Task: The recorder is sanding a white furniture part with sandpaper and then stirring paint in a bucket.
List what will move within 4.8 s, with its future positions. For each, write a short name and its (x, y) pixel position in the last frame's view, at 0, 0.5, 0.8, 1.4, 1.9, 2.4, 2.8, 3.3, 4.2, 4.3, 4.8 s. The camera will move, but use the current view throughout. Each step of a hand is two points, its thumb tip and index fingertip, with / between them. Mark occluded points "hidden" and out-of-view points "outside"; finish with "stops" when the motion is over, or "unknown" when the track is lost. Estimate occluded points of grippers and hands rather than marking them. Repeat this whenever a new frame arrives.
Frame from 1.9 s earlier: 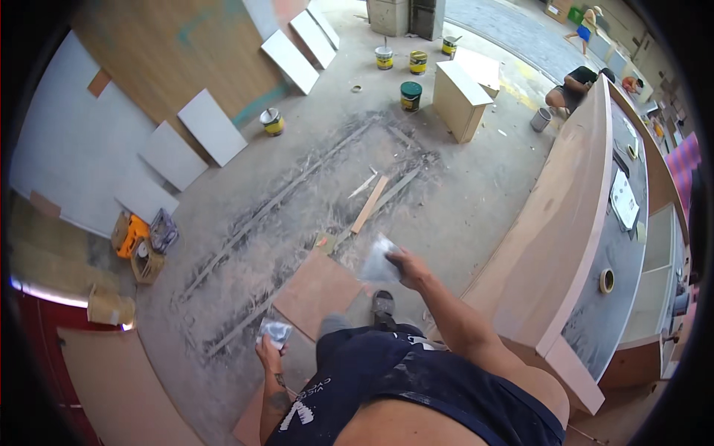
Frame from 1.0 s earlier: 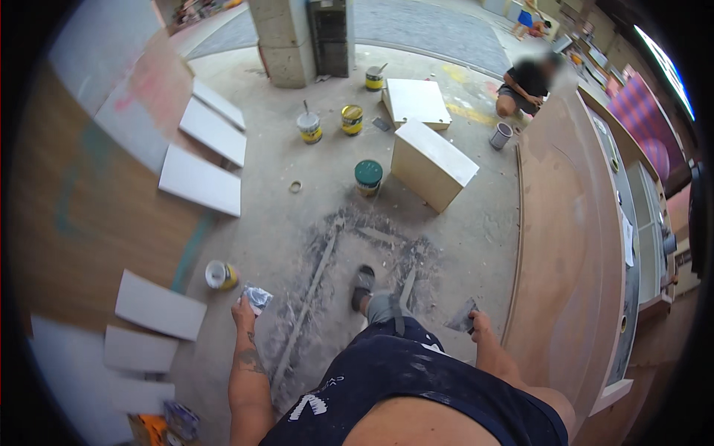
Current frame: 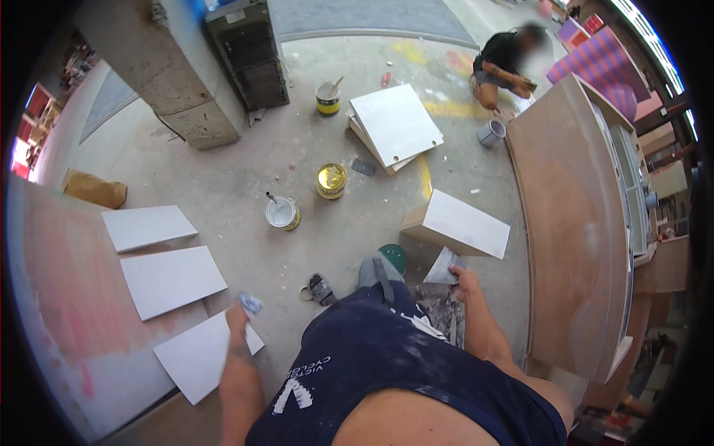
small putty scraper with pinkish grip: (250, 303) (264, 170) (266, 107) (307, 102) (336, 103) (355, 123) (381, 114) (368, 77) (339, 109) (339, 121) (328, 104)
wide dark metal scraper blade: (444, 268) (423, 212) (439, 158) (408, 186) (391, 120) (396, 155) (397, 142) (380, 98) (382, 138) (366, 143) (355, 128)
left hand: (243, 304)/(243, 302) (254, 165)/(254, 175) (254, 105)/(259, 112) (302, 94)/(298, 100) (329, 99)/(328, 104) (352, 120)/(349, 122) (376, 113)/(374, 112) (361, 65)/(362, 68) (339, 99)/(336, 103) (341, 111)/(337, 113) (331, 102)/(334, 107)
right hand: (449, 270)/(450, 267) (428, 207)/(429, 206) (440, 157)/(440, 157) (413, 183)/(416, 188) (396, 116)/(396, 123) (401, 153)/(408, 158) (399, 142)/(401, 141) (382, 90)/(377, 87) (391, 133)/(384, 133) (377, 136)/(372, 137) (366, 128)/(364, 130)

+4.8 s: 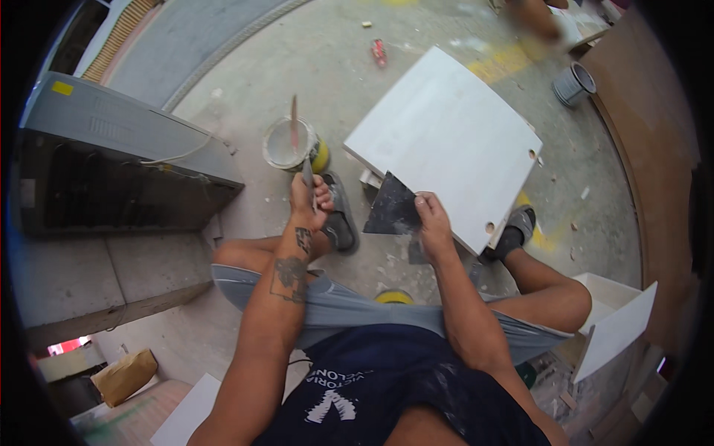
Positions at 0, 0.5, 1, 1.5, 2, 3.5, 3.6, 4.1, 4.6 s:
small putty scraper with pinkish grip: (309, 178) (328, 180) (346, 203) (340, 213) (344, 234) (399, 247) (403, 251) (390, 233) (368, 205)
wide dark metal scraper blade: (392, 207) (324, 204) (338, 226) (333, 233) (374, 213) (420, 230) (421, 229) (420, 223) (396, 232)
left hand: (312, 172)/(323, 179) (318, 177)/(372, 181) (353, 212)/(377, 214) (338, 208)/(358, 227) (340, 205)/(360, 228) (402, 217)/(379, 224) (407, 227)/(387, 228) (385, 212)/(375, 219) (363, 206)/(355, 206)
right hand: (415, 198)/(410, 199) (332, 241)/(323, 229) (345, 248)/(330, 221) (362, 236)/(348, 217) (376, 217)/(372, 199) (398, 218)/(385, 219) (392, 219)/(379, 221) (421, 204)/(413, 209) (404, 210)/(401, 214)

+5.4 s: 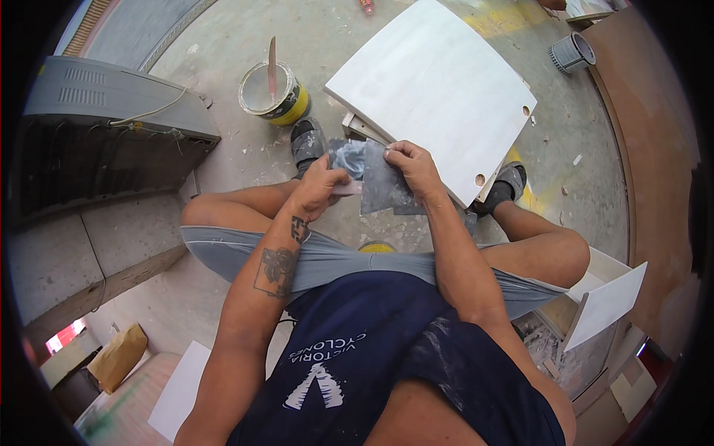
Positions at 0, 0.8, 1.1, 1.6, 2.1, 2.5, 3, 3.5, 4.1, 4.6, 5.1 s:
small putty scraper with pinkish grip: (348, 163) (344, 159) (342, 159) (342, 167) (346, 172) (347, 170) (341, 172) (340, 172) (342, 175) (343, 181) (341, 173)
wide dark metal scraper blade: (384, 178) (385, 180) (378, 179) (375, 187) (381, 187) (380, 184) (376, 192) (375, 193) (371, 202) (369, 210) (373, 195)
left hand: (352, 168)/(354, 157) (353, 161)/(353, 154) (357, 158)/(358, 147) (358, 169)/(358, 163) (354, 167)/(355, 166) (359, 169)/(358, 159) (359, 172)/(358, 166) (357, 174)/(355, 173) (357, 180)/(356, 180) (356, 186)/(360, 184) (353, 184)/(357, 166)
right hand: (387, 153)/(385, 154) (383, 153)/(381, 145) (383, 153)/(381, 144) (375, 160)/(371, 150) (378, 162)/(375, 152) (382, 161)/(378, 148) (374, 165)/(367, 153) (370, 167)/(364, 154) (366, 174)/(360, 162) (362, 181)/(355, 171) (371, 169)/(365, 159)

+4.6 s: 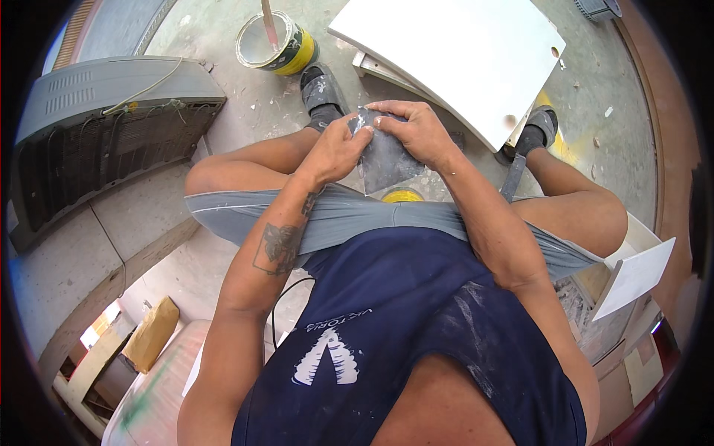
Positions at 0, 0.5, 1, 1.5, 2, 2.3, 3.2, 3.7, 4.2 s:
small putty scraper with pinkish grip: (356, 124) (352, 115) (352, 106) (356, 111) (356, 117) (354, 125) (356, 141) (355, 147) (371, 169)
wide dark metal scraper blade: (387, 154) (391, 137) (391, 131) (384, 146) (384, 157) (384, 160) (394, 148) (396, 148) (401, 147)
left hand: (371, 128)/(375, 126) (367, 126)/(370, 107) (362, 113)/(374, 113) (368, 126)/(365, 130) (374, 129)/(372, 133) (373, 134)/(376, 140) (368, 151)/(379, 149) (358, 145)/(364, 145) (367, 161)/(370, 168)
right hand: (377, 122)/(369, 112) (386, 108)/(379, 98) (389, 103)/(384, 93) (379, 117)/(375, 108) (377, 122)/(368, 114) (377, 125)/(368, 116) (387, 115)/(376, 109) (392, 122)/(380, 110) (390, 132)/(378, 119)

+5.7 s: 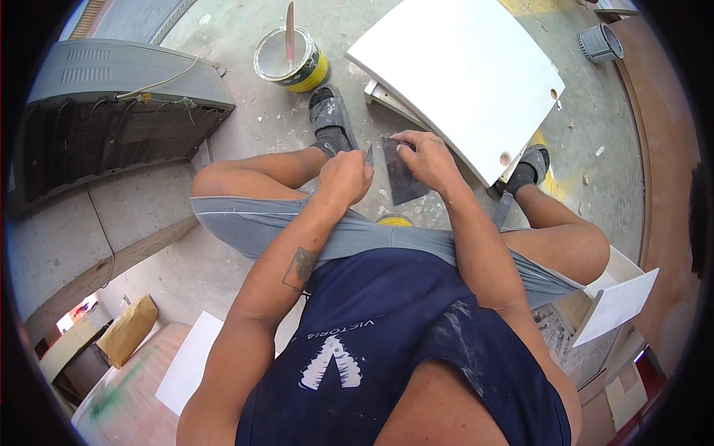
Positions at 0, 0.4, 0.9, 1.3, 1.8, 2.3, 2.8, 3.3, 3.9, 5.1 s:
small putty scraper with pinkish grip: (368, 159) (367, 171) (369, 163) (353, 111) (336, 100) (347, 104) (378, 119) (397, 119) stops
wide dark metal scraper blade: (405, 171) (406, 168) (407, 163) (395, 146) (376, 142) (412, 130) (416, 132) (418, 139) (421, 139) (419, 132)
left hand: (369, 166)/(361, 168) (364, 166)/(357, 168) (362, 152)/(356, 156) (343, 104)/(338, 106) (326, 101)/(321, 108) (342, 104)/(337, 109) (368, 117)/(369, 123) (387, 109)/(380, 114) (392, 128)/(392, 132) (246, 313)/(287, 294)
right hand: (400, 149)/(395, 140) (405, 160)/(395, 148) (403, 154)/(398, 141) (415, 141)/(409, 135) (395, 145)/(391, 138) (426, 139)/(424, 135) (432, 137)/(428, 139) (431, 140)/(428, 145) (432, 139)/(427, 144) (390, 77)/(388, 81)

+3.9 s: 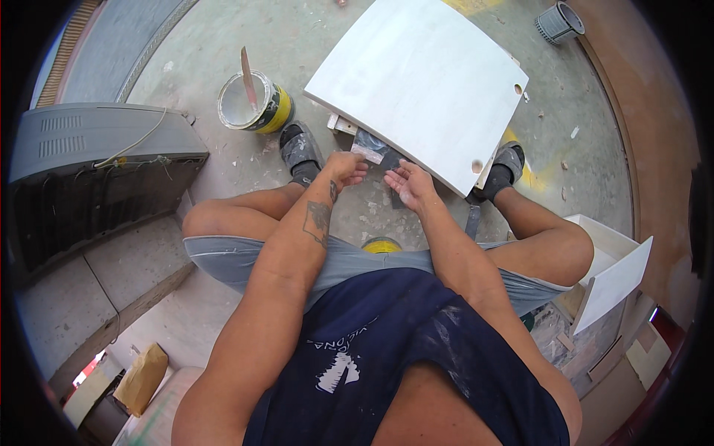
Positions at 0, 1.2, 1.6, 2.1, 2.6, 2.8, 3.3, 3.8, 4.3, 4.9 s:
wooden stirring stick: (248, 77) (248, 77) (248, 77) (247, 77) (254, 69) (261, 86) (268, 66) (262, 65) (264, 59) (266, 59)
left hand: (361, 156)/(362, 158) (238, 394)/(263, 376) (210, 116)/(211, 106) (235, 87)/(248, 82) (244, 83)/(254, 75) (242, 84)/(253, 77) (243, 77)/(254, 71) (254, 75)/(264, 69) stops
right hand: (402, 159)/(399, 164) (348, 111)/(348, 114) (274, 68)/(282, 61) (244, 74)/(249, 74) (250, 56)/(262, 70) (253, 76)/(260, 92) (260, 59)/(264, 73) (259, 54)/(267, 71) stops

